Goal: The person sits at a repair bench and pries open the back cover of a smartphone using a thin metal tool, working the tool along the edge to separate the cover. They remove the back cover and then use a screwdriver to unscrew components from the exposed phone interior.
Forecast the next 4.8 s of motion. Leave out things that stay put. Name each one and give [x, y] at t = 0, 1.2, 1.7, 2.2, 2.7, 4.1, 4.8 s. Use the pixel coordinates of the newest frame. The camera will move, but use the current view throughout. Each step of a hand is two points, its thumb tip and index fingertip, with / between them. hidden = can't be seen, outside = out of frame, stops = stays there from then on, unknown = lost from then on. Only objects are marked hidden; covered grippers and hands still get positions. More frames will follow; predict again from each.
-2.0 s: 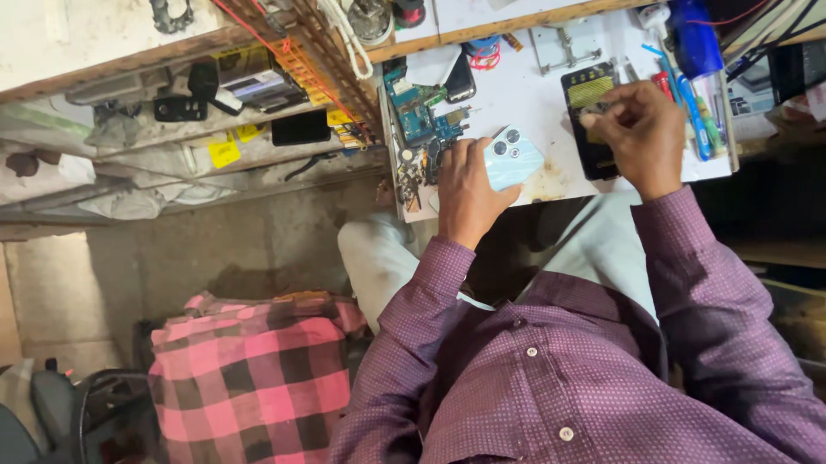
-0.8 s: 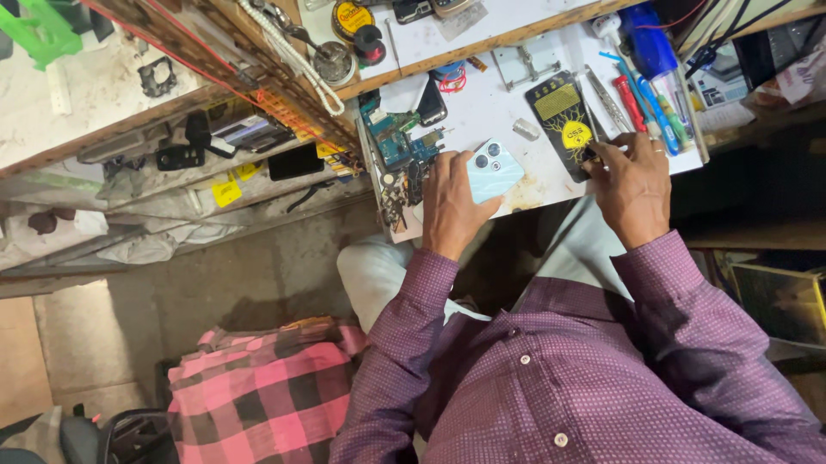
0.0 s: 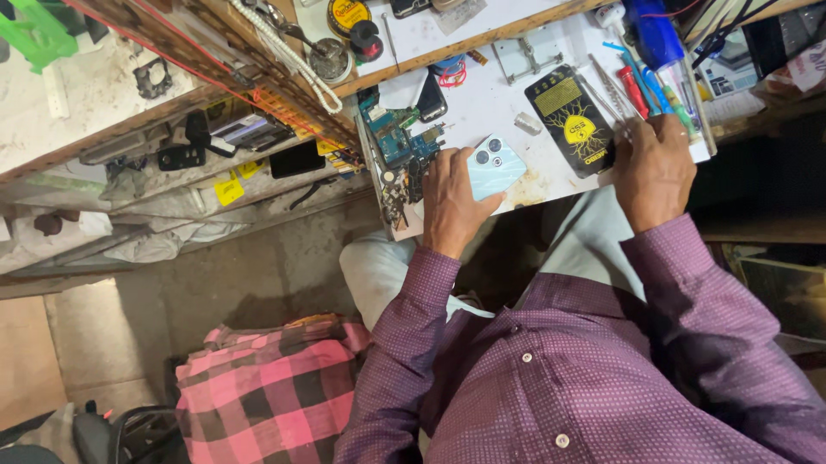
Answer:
light blue smartphone: [489, 170] [468, 141] [474, 113] [455, 118] [428, 124] [494, 194] [500, 214]
thin metal pry tool: [603, 98] [565, 45] [617, 2] [542, 53] [492, 52] [557, 132] [563, 193]
black and yellow screen protector: [572, 122] [545, 99] [490, 102] stops
left hand: [499, 194]/[468, 149] [478, 171]/[448, 119] [478, 145]/[456, 92] [457, 149]/[438, 95] [430, 156]/[413, 101] [500, 214]/[489, 168] [501, 237]/[501, 188]
right hand: [624, 142]/[629, 130] [573, 81]/[574, 61] [613, 43]/[628, 40] [529, 83]/[535, 79] [479, 92]/[484, 84] [550, 165]/[550, 161] [552, 194]/[553, 190]

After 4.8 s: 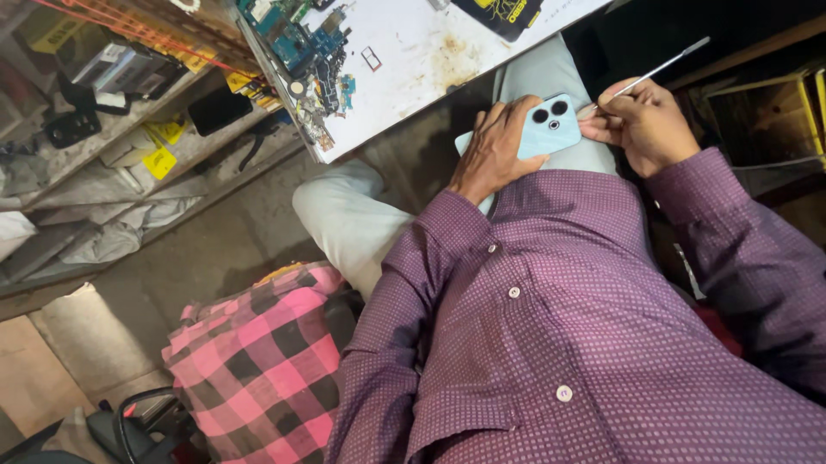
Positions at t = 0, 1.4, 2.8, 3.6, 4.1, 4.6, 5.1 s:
light blue smartphone: [538, 131] [568, 143] [579, 156] [571, 180] [560, 193] [548, 200] [548, 204]
thin metal pry tool: [643, 79] [664, 65] [670, 79] [680, 130] [675, 177] [657, 219] [655, 234]
left hand: [541, 160]/[537, 99] [567, 172]/[568, 114] [583, 182]/[580, 123] [573, 207]/[570, 154] [566, 217]/[557, 165] [557, 223]/[545, 173] [559, 227]/[540, 177]
right hand: [601, 92]/[601, 88] [627, 112]/[633, 108] [635, 114]/[634, 115] [639, 155]/[640, 151] [627, 182]/[631, 180] [620, 207]/[624, 201] [616, 217]/[621, 215]

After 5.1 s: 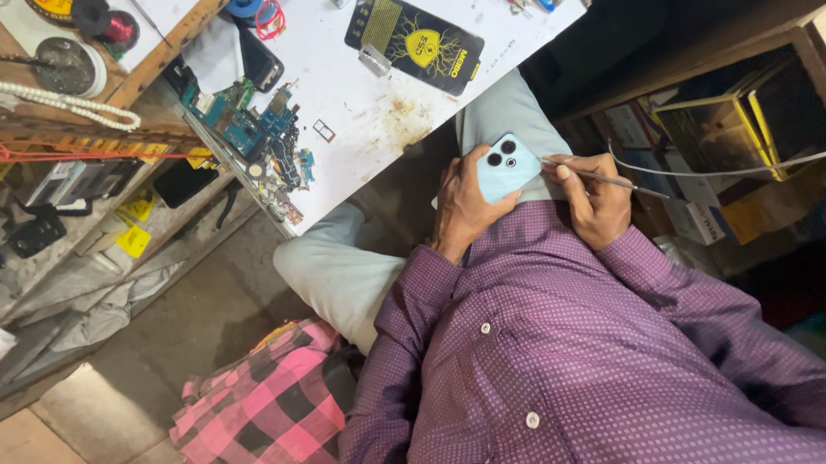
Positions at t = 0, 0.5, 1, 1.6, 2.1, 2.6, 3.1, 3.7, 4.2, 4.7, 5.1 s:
light blue smartphone: [499, 170] [511, 175] [505, 182] [507, 189] [510, 188] [526, 181] [531, 178] [524, 203] [387, 109] [375, 122] [372, 123]
thin metal pry tool: [607, 179] [598, 194] [610, 162] [614, 145] [596, 124] [625, 117] [610, 118] [674, 141] [522, 41] [482, 43] [480, 46]
left hand: [516, 192]/[485, 144] [525, 196]/[498, 147] [519, 203]/[493, 155] [520, 212]/[496, 164] [524, 211]/[503, 159] [536, 206]/[517, 154] [546, 198]/[525, 147] [538, 224]/[505, 172] [409, 140]/[366, 75] [393, 151]/[356, 91] [391, 154]/[353, 91]
right hand: [566, 170]/[571, 166] [562, 178]/[564, 169] [564, 164]/[563, 167] [570, 164]/[567, 163] [555, 153]/[552, 155] [586, 133]/[588, 139] [565, 139]/[574, 153] [643, 141]/[632, 159] [487, 49]/[487, 51] [442, 54]/[447, 59] [438, 58]/[444, 64]

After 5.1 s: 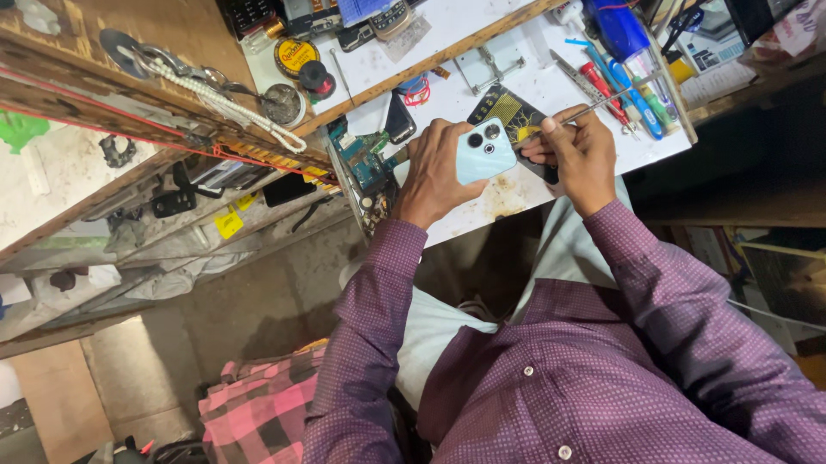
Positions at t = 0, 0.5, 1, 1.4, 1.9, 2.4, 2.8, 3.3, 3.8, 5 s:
thin metal pry tool: [583, 112] [565, 126] [566, 97] [565, 115] [562, 109] [567, 100] [566, 100] [567, 103] [570, 103] [587, 103]
right hand: [546, 114]/[548, 120] [521, 136]/[529, 143] [529, 112]/[532, 121] [532, 117]/[530, 127] [523, 117]/[524, 131] [520, 119]/[522, 128] [519, 126]/[522, 137] [522, 126]/[524, 138] [524, 126]/[525, 139] [542, 110]/[537, 121]

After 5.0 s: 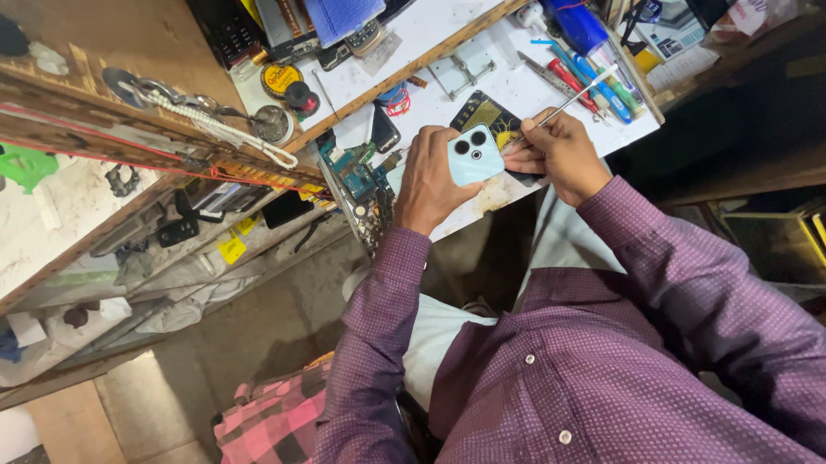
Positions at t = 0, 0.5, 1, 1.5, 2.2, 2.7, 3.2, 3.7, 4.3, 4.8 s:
thin metal pry tool: [563, 107] [547, 93] [544, 94] [557, 108] [569, 113] [564, 121] [577, 109] [585, 119] [561, 123] [545, 106]
left hand: [480, 182]/[455, 132] [481, 182]/[467, 135] [484, 187]/[472, 137] [486, 189]/[471, 137] [483, 189]/[469, 133] [482, 189]/[469, 134] [480, 182]/[463, 131] [478, 183]/[461, 132] [480, 182]/[462, 131] [474, 193]/[460, 139]
right hand: [522, 117]/[519, 128] [513, 121]/[518, 131] [508, 132]/[517, 139] [518, 133]/[519, 141] [528, 133]/[529, 131] [541, 136]/[542, 125] [552, 123]/[536, 146] [542, 128]/[544, 132] [531, 129]/[533, 134] [511, 138]/[515, 145]

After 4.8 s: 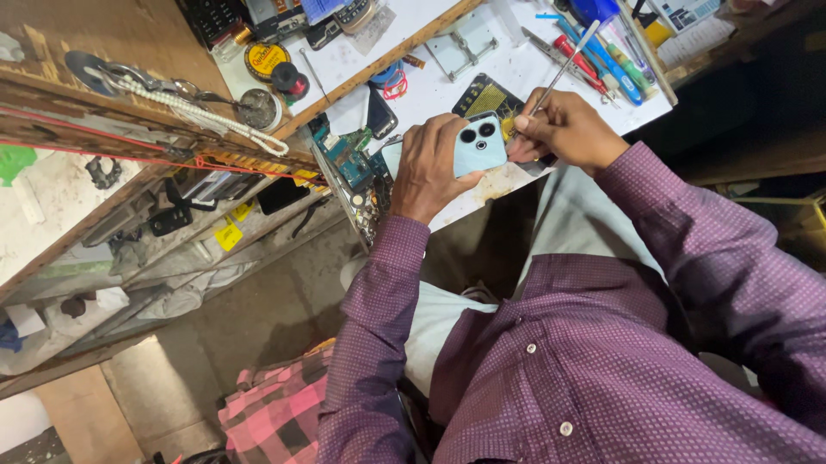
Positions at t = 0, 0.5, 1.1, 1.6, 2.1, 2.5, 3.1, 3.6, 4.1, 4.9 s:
thin metal pry tool: [554, 82] [562, 96] [562, 107] [574, 123] [570, 128] [562, 121] [583, 98] [567, 103] [575, 110] [567, 110]
left hand: [477, 177]/[462, 120] [476, 180]/[459, 126] [476, 181]/[459, 125] [477, 183]/[464, 129] [477, 179]/[457, 126] [484, 185]/[469, 133] stops
right hand: [517, 119]/[521, 125] [519, 128]/[523, 134] [521, 119]/[512, 131] [531, 136]/[530, 144] [534, 134]/[529, 140] [536, 132]/[538, 140] [544, 123]/[543, 126] [535, 130]/[537, 136] stops

